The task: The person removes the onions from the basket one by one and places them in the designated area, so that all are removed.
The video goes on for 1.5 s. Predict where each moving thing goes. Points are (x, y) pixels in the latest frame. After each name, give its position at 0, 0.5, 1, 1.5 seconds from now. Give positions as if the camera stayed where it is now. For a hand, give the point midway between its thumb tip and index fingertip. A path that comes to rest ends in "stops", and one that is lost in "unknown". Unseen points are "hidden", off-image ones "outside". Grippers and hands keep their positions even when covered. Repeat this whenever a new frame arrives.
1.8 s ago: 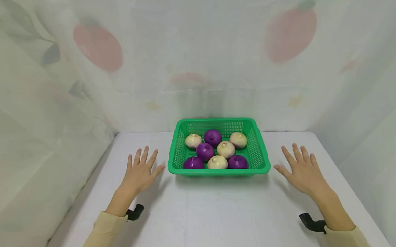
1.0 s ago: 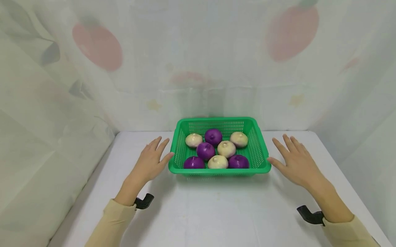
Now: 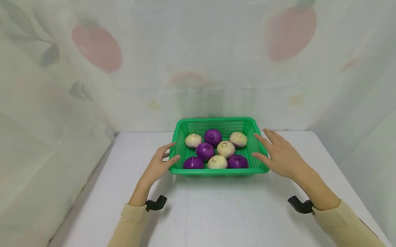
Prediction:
right hand: (252, 145) (242, 142) (231, 138) (223, 136)

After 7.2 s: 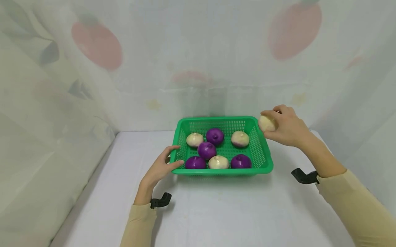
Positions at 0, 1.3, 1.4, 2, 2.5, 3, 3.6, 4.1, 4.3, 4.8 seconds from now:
white onion: (268, 124) (273, 134) (272, 136) (271, 141) stops
right hand: (261, 123) (266, 132) (265, 134) (261, 139) (264, 137) (268, 128) (262, 127) (250, 138) (246, 143) (238, 155)

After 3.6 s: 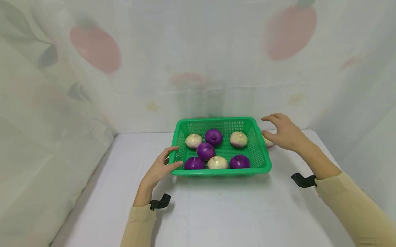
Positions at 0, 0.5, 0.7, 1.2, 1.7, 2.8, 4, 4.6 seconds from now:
purple onion: (239, 163) (239, 163) (239, 163) (239, 163) (239, 163) (236, 159) (240, 146) (254, 139)
right hand: (260, 127) (248, 138) (244, 144) (237, 155) (234, 160) (227, 162) (232, 148) (247, 141)

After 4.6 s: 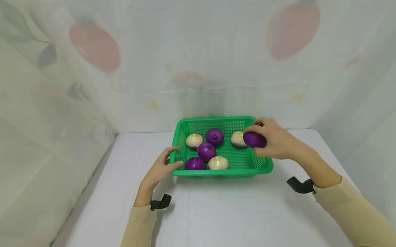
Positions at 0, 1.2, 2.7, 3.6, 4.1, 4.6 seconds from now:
purple onion: (255, 139) (281, 123) (286, 137) stops
right hand: (248, 142) (273, 124) (281, 137) (279, 136) (281, 127) (274, 122)

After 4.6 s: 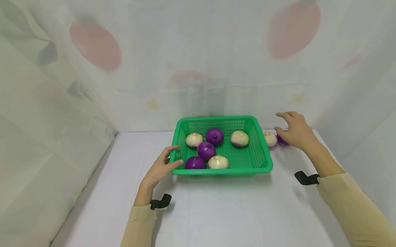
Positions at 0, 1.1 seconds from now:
right hand: (274, 122) (243, 129)

